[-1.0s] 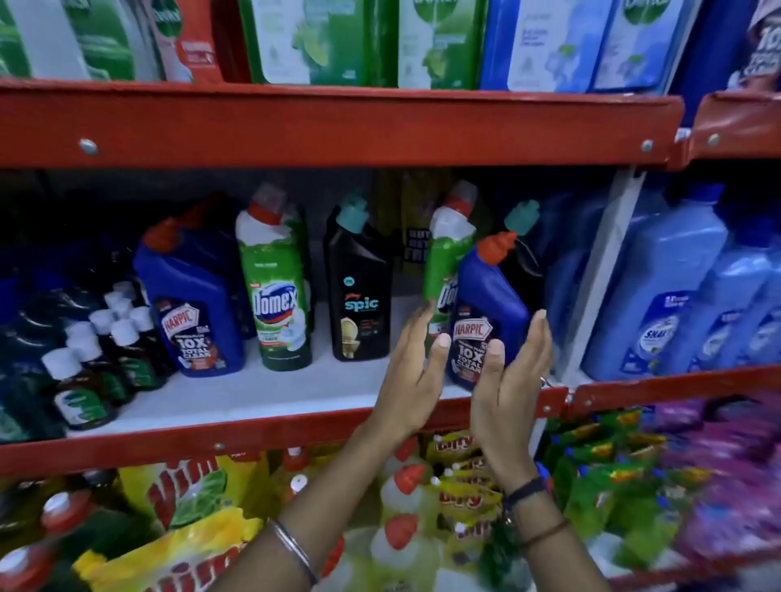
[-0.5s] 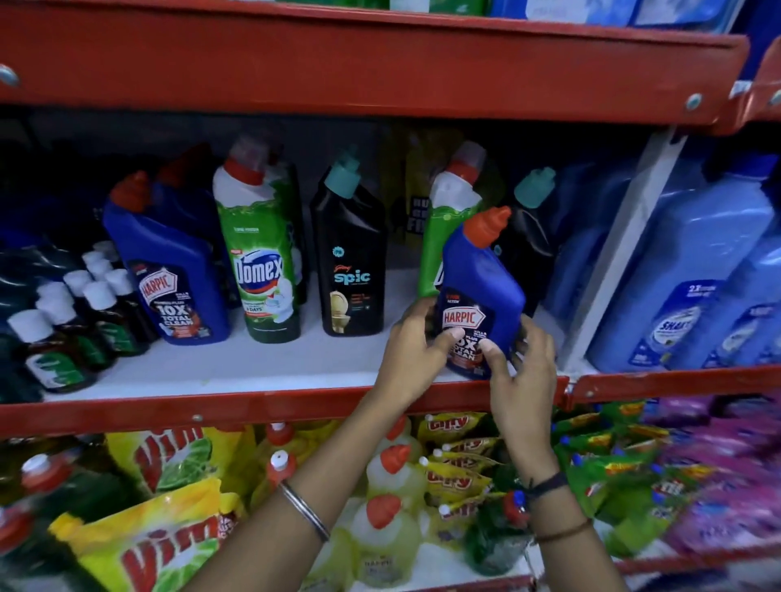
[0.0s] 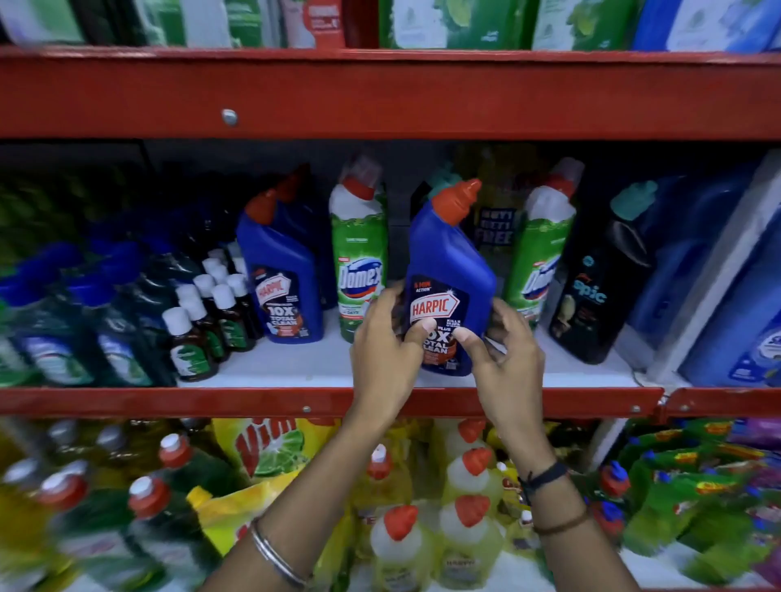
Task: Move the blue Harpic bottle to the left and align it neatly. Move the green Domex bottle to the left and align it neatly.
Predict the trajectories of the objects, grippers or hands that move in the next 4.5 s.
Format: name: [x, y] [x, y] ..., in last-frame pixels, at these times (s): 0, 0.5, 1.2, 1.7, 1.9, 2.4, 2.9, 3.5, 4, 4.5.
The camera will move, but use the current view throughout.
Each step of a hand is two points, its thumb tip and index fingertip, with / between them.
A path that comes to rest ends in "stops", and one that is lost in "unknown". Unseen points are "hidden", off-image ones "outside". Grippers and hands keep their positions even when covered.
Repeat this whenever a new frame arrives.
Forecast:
blue Harpic bottle: [447, 283] [292, 291] [268, 298] stops
green Domex bottle: [539, 250] [539, 250] [539, 250] [539, 250] [542, 253] [539, 261] [497, 267] [368, 270] [359, 271] [360, 273]
left hand: [431, 320]/[412, 283] [275, 323]/[257, 291] [266, 334]/[235, 306] [465, 328]/[461, 301] [520, 314]/[514, 287] [512, 314]/[505, 271] [474, 318]/[455, 276] [351, 326]/[332, 286] [349, 335]/[325, 290] [502, 312]/[489, 272]
right hand: [457, 325]/[479, 294] [308, 327]/[327, 300] [294, 335]/[307, 308] [535, 305]/[536, 293] [554, 299]/[556, 285] [543, 311]/[552, 291] [498, 318]/[513, 300] [375, 323]/[389, 293] [373, 322]/[385, 297] [569, 315]/[587, 290]

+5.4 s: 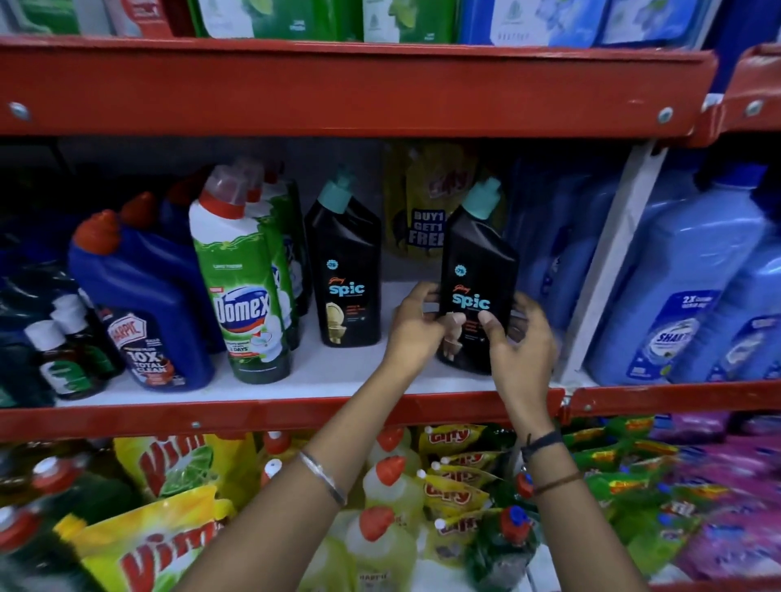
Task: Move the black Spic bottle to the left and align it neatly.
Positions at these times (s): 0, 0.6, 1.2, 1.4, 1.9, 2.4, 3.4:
green Domex bottle: [240, 281] [240, 281] [240, 281] [240, 281] [240, 281] [228, 279] [207, 288]
black Spic bottle: [476, 281] [351, 282] [338, 289] stops
left hand: [458, 318]/[447, 295] [336, 322]/[319, 292] [321, 336]/[295, 286] [316, 336]/[293, 286] [272, 335]/[268, 298] [188, 333]/[198, 285] [31, 335]/[64, 287]
right hand: [484, 311]/[504, 290] [364, 318]/[378, 290] [373, 311]/[367, 296] [384, 309]/[361, 302] [371, 335]/[369, 313] [248, 323]/[245, 301] [120, 361]/[191, 311]

